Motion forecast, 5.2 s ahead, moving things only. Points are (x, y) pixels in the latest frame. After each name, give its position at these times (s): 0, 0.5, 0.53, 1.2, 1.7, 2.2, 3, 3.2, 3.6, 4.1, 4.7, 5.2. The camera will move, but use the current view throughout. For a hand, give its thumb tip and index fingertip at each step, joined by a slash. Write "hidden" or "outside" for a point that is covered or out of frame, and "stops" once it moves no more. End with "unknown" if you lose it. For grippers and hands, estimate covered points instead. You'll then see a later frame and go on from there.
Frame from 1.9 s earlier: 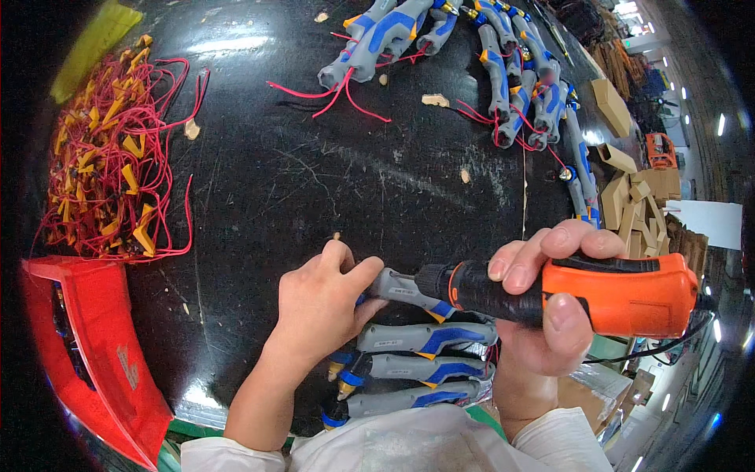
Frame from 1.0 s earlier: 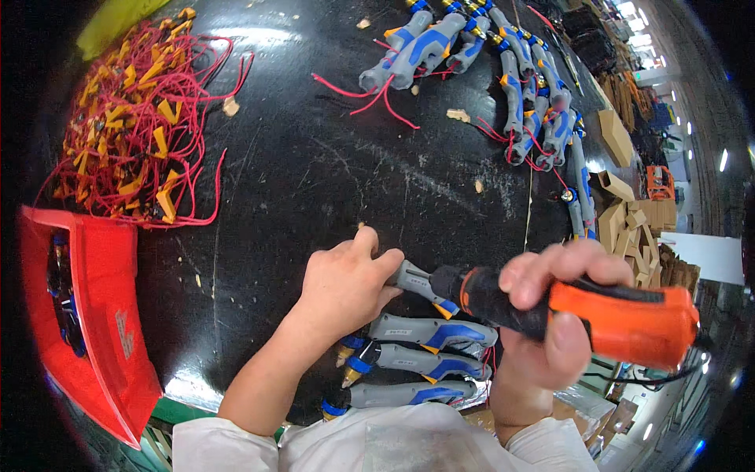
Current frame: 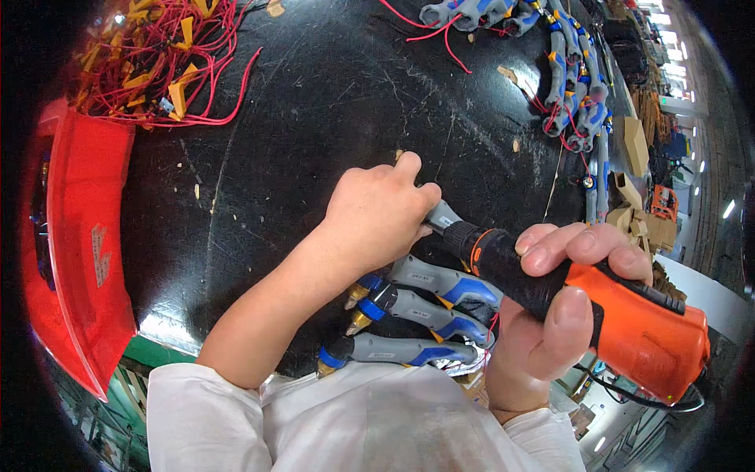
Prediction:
orange and black electric screwdriver: (569, 297) (589, 334) (587, 334) (559, 336) (557, 324) (538, 371) (515, 382) (545, 380) (568, 369) (532, 410) (544, 376) (517, 396)
gray and blue glue gun: (446, 219) (460, 236) (459, 236) (466, 238) stops
gray and blue glue gun: (448, 283) (448, 283) (448, 283) (410, 275) (416, 275) (445, 282) (426, 272) (445, 280) (455, 285) (461, 282) stops
left hand: (415, 232)/(423, 201) (417, 234)/(427, 199) (417, 232)/(425, 197) (373, 286)/(357, 253) (374, 287)/(362, 254) (375, 284)/(363, 249) (378, 285)/(365, 248) (377, 284)/(366, 250) (427, 297)/(449, 275) (424, 286)/(434, 272) (420, 281)/(425, 273) (425, 282)/(427, 273)
right hand: (567, 318)/(627, 236) (598, 376)/(665, 305) (594, 380)/(662, 306) (525, 373)/(595, 317) (529, 361)/(596, 302) (525, 418)/(590, 362) (484, 408)/(567, 357) (546, 417)/(614, 358) (571, 391)/(611, 351) (479, 440)/(532, 420) (530, 392)/(593, 354) (496, 436)/(550, 400)

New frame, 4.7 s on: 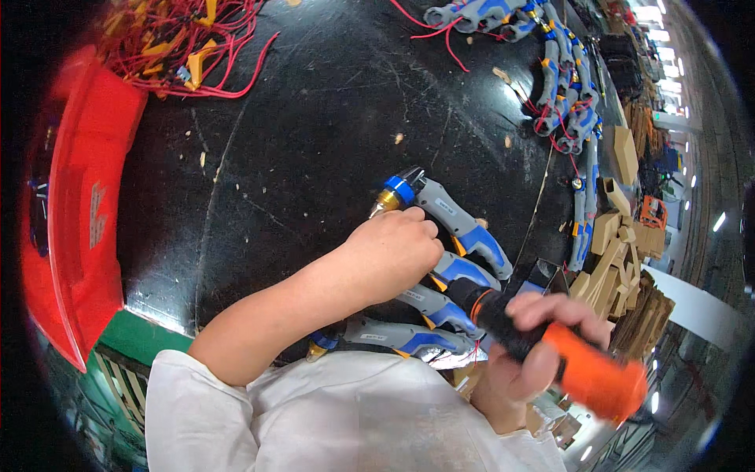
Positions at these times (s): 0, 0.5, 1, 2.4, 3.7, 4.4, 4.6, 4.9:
orange and black electric screwdriver: (543, 345) (518, 363) (546, 345) (546, 350) (585, 311) (597, 344) (588, 345) (591, 335)
gray and blue glue gun: (448, 265) (451, 266) (449, 266) (440, 267) (441, 269) (457, 267) (431, 261) (422, 262)
left hand: (414, 264)/(419, 256) (419, 265)/(421, 257) (416, 264)/(420, 257) (408, 270)/(417, 255) (406, 278)/(422, 255) (435, 295)/(455, 265) (446, 296)/(467, 271) (443, 289)/(464, 270)
right hand: (531, 360)/(590, 322) (497, 409)/(552, 363) (548, 362)/(593, 324) (508, 377)/(569, 345) (537, 341)/(576, 299) (600, 355)/(625, 335) (589, 352)/(611, 335) (574, 343)/(598, 324)

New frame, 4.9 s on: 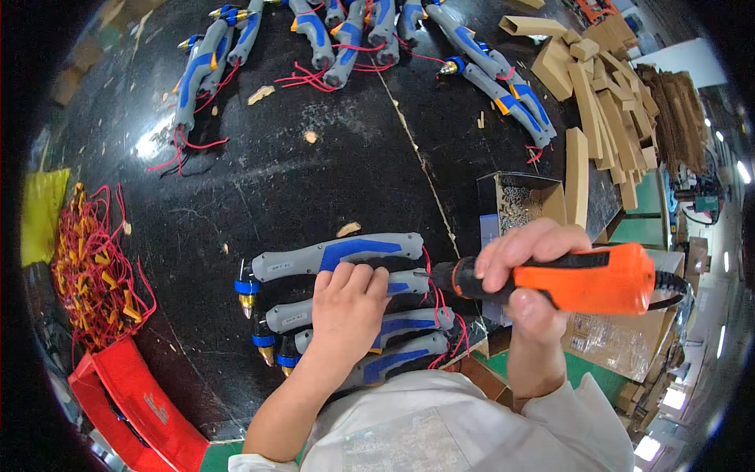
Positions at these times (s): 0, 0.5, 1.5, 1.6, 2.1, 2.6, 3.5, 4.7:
orange and black electric screwdriver: (537, 280) (530, 258) (549, 288) (555, 303) (513, 358) (499, 361) (528, 339) (483, 367)
gray and blue glue gun: (336, 300) (337, 299) (335, 298) (339, 296) (344, 296) (346, 296) (334, 286) (330, 281)
left hand: (383, 302)/(383, 274) (382, 299)/(384, 275) (385, 300)/(386, 275) (385, 300)/(386, 274) (388, 295)/(388, 274) (390, 297)/(390, 273) (376, 292)/(371, 258) (338, 346)/(336, 321)
right hand: (509, 310)/(537, 256) (440, 276)/(445, 248) (510, 335)/(545, 279) (533, 339)/(574, 285) (483, 377)/(521, 348) (473, 379)/(506, 338) (508, 357)/(562, 300) (498, 395)/(531, 321)

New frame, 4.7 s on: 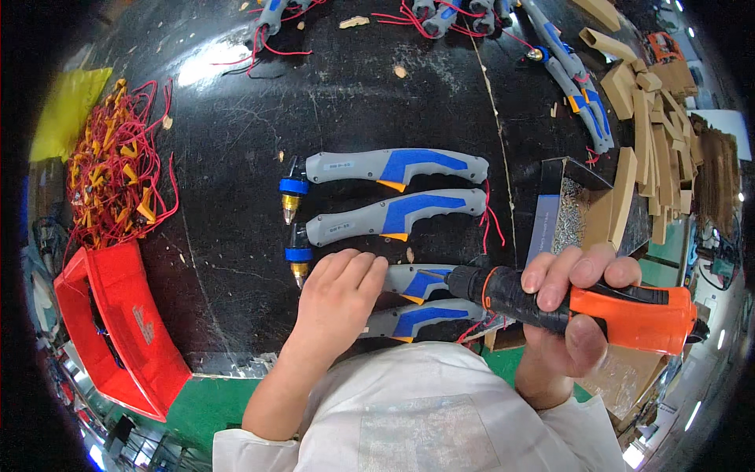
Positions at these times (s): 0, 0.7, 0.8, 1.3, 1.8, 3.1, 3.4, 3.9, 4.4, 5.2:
orange and black electric screwdriver: (569, 307) (475, 295) (483, 323) (516, 345) (467, 392) (501, 373) (631, 312) (621, 291) (619, 305) (588, 353)
left hand: (374, 289)/(380, 261) (378, 288)/(386, 264) (380, 288)/(388, 265) (381, 286)/(387, 266) (386, 282)/(386, 269) (381, 284)/(385, 259) (445, 293)/(457, 257) (452, 283)/(463, 254) stops
right hand: (577, 341)/(619, 263) (441, 372)/(459, 306) (450, 375)/(466, 311) (492, 383)/(540, 346) (440, 414)/(462, 403) (488, 404)/(556, 358) (638, 326)/(673, 282) (591, 303)/(618, 271) (563, 326)/(589, 291) (571, 361)/(604, 337)

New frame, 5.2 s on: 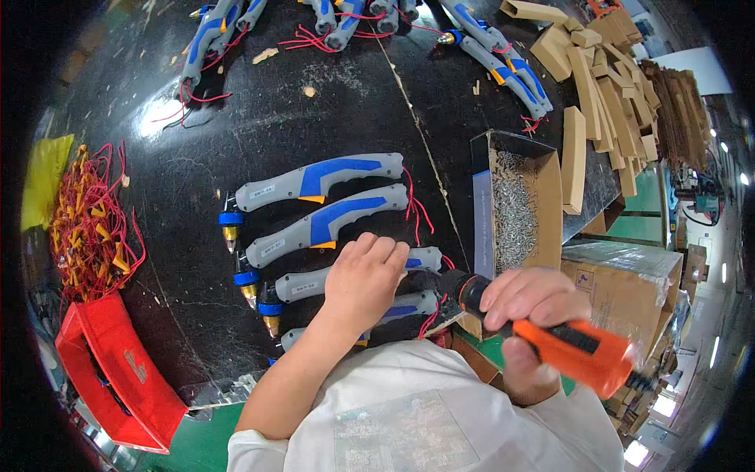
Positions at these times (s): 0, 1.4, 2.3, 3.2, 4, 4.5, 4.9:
orange and black electric screwdriver: (533, 330) (318, 323) (207, 332) (266, 395) (248, 375) (307, 413) (387, 382)
gray and blue glue gun: (352, 271) (335, 278) (316, 280) (341, 275) (332, 269) stops
left hand: (400, 276)/(405, 250) (297, 310)/(271, 282) (300, 309)/(275, 279) (302, 304)/(278, 276) (304, 302)/(279, 273) (296, 300)/(267, 272) (333, 340)/(327, 324)
right hand: (515, 342)/(549, 309) (332, 375)/(354, 255) (216, 350)/(188, 300) (275, 408)/(252, 378) (259, 378)/(225, 346) (316, 432)/(308, 410) (381, 404)/(403, 359)

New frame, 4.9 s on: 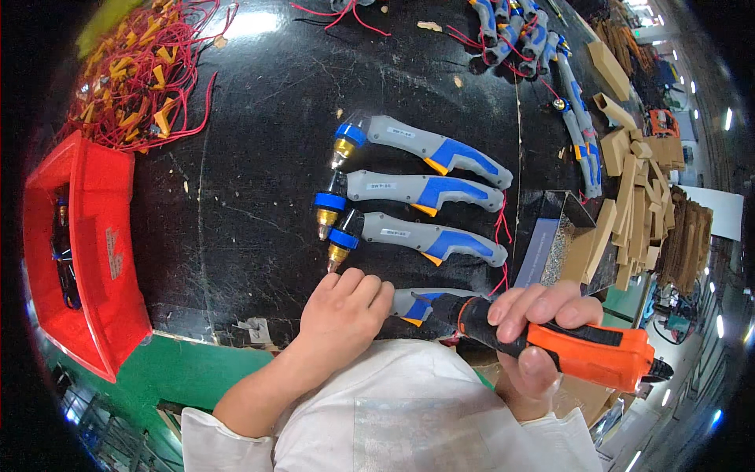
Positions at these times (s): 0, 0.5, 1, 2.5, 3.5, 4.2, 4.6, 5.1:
orange and black electric screwdriver: (543, 339) (521, 316) (547, 343) (503, 414) (608, 348) (602, 326) (603, 310) (597, 346)
gray and blue glue gun: (410, 303) (407, 302) (417, 289) (422, 280) (422, 282) (413, 285) stops
left hand: (380, 312)/(384, 293) (382, 311)/(385, 292) (387, 308)/(394, 281) (394, 296)/(398, 271) (416, 313)/(426, 272) (434, 299)/(446, 272) stops
right hand: (522, 362)/(570, 316) (458, 348)/(484, 300) (504, 371)/(556, 329) (461, 427)/(483, 404) (606, 375)/(640, 335) (573, 342)/(592, 319) (563, 325)/(579, 300) (572, 367)/(613, 340)

